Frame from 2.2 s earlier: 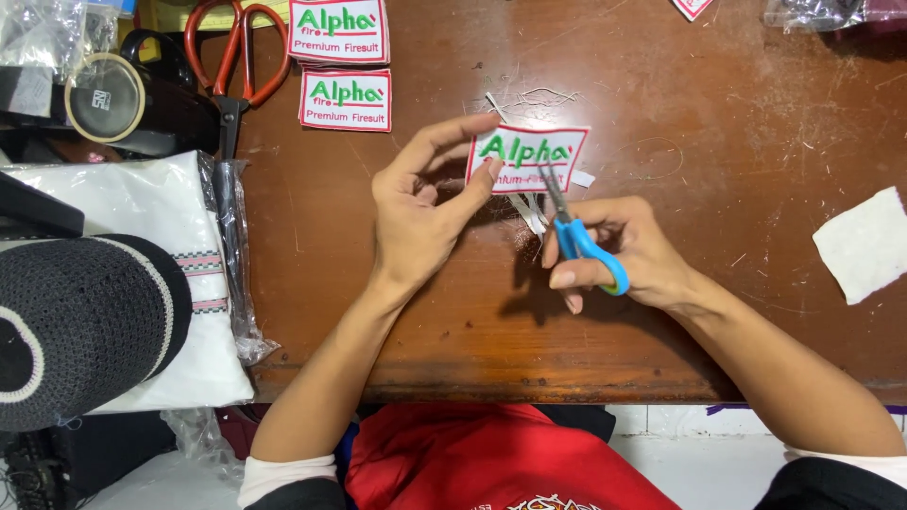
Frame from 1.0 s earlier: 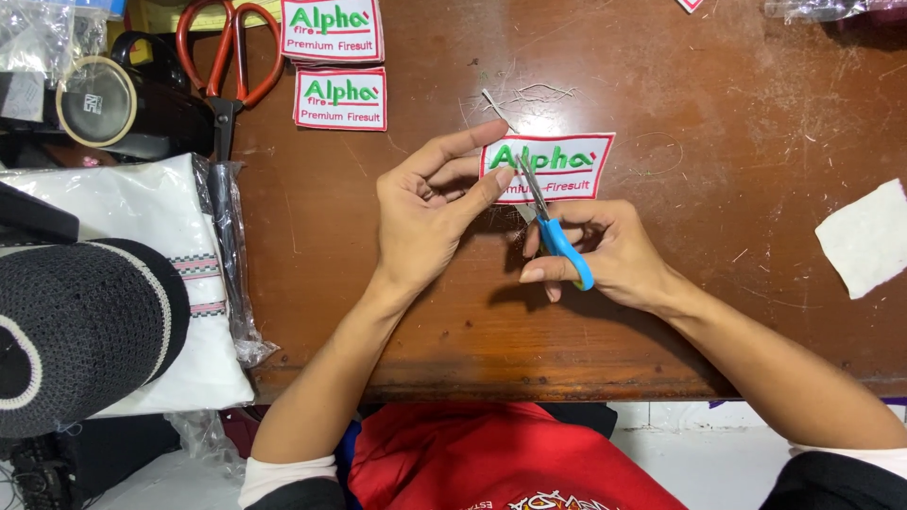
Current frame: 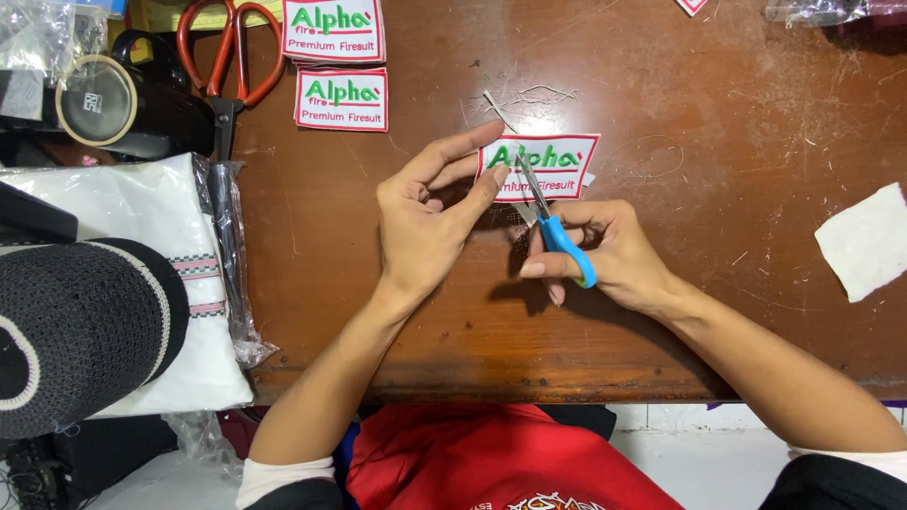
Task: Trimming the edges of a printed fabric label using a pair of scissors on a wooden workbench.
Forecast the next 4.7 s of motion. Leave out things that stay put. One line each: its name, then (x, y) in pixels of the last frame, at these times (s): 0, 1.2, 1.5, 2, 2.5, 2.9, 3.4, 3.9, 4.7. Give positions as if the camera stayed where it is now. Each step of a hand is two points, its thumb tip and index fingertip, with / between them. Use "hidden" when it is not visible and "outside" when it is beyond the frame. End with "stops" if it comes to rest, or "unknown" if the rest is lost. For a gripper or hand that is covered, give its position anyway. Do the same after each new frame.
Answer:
white Alpha fabric label with red border: (536, 169) (546, 176) (544, 162) (544, 154) (543, 154) (545, 153) (547, 161) stops
small blue-handled scissors: (550, 227) (633, 150) (643, 148) (554, 230) (555, 230) (550, 226) stops
left hand: (508, 169)/(497, 120) (512, 177)/(509, 150) (523, 176)/(508, 124) (518, 178)/(505, 132) (512, 178)/(506, 137) (518, 177)/(507, 128) (513, 181)/(502, 136) (515, 188)/(508, 143) (500, 161)/(500, 135)
right hand: (521, 269)/(531, 260) (578, 173)/(594, 154) (578, 154)/(600, 151) (535, 280)/(546, 270) (534, 276)/(546, 271) (528, 275)/(537, 261) (504, 266)/(528, 232) (510, 256)/(542, 229) (509, 272)/(530, 243)

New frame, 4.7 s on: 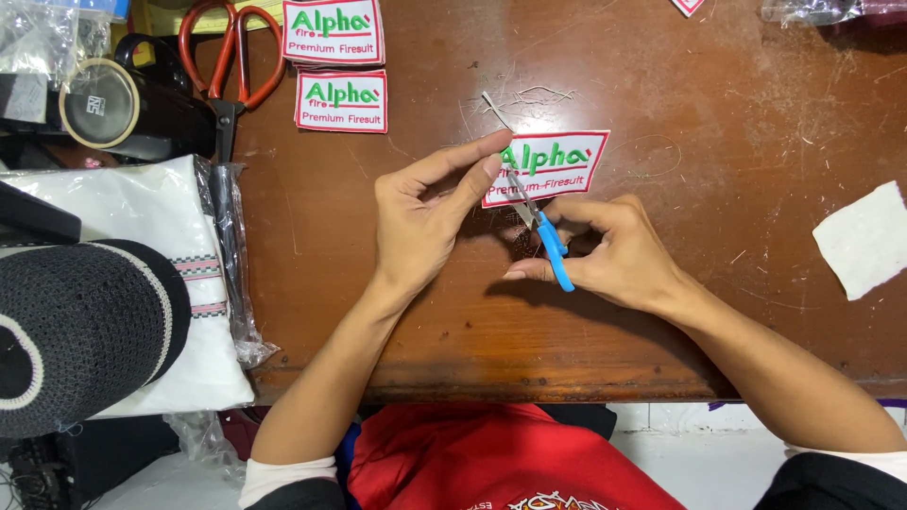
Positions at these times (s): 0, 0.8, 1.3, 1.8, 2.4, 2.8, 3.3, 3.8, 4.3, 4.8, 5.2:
white Alpha fabric label with red border: (543, 167) (532, 177) (531, 186) (526, 190) (525, 192) (524, 190) (522, 130) (549, 151) (536, 172) (527, 186) (523, 185)
small blue-handled scissors: (544, 229) (538, 235) (535, 239) (534, 243) (533, 245) (535, 242) (606, 195) (594, 188) (573, 213) (611, 186) (564, 224)
left hand: (498, 160)/(498, 135) (502, 172)/(496, 158) (500, 167)/(499, 171) (501, 169)/(498, 178) (500, 173)/(500, 176) (496, 167)/(501, 169) (488, 161)/(503, 135) (533, 206)/(517, 138) (535, 199)/(525, 165) (539, 189)/(531, 184) (534, 186)/(522, 187)
right hand: (508, 271)/(528, 242) (509, 273)/(534, 247) (515, 277)/(541, 245) (520, 284)/(548, 255) (521, 273)/(552, 249) (516, 271)/(550, 244) (556, 202)/(578, 184) (551, 198)/(577, 170) (553, 218)/(566, 187) (573, 176)/(604, 162) (561, 204)/(559, 195)

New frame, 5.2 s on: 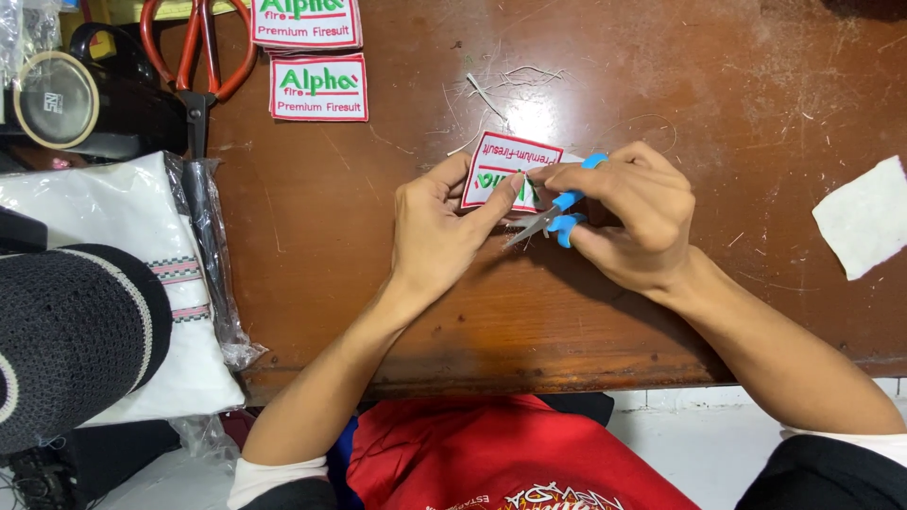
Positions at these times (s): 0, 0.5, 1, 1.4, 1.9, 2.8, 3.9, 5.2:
white Alpha fabric label with red border: (512, 173) (513, 173) (516, 174) (519, 174) (521, 173) (523, 153) (523, 147) (485, 116)
small blue-handled scissors: (556, 214) (593, 187) (565, 210) (590, 175) (601, 165) (630, 146) (642, 134) (545, 206)
left hand: (523, 174)/(511, 175) (527, 173)/(516, 172) (518, 175)/(511, 177) (528, 178)/(518, 182) (531, 180)/(522, 184) (538, 174)/(540, 166) (516, 180)/(514, 173) (476, 149)/(481, 147)
right hand: (552, 192)/(550, 183) (554, 173)/(578, 154) (555, 186)/(562, 178) (545, 173)/(574, 150) (560, 161)/(593, 127) (559, 165)/(600, 149) (563, 164)/(605, 132) (516, 254)/(524, 247)

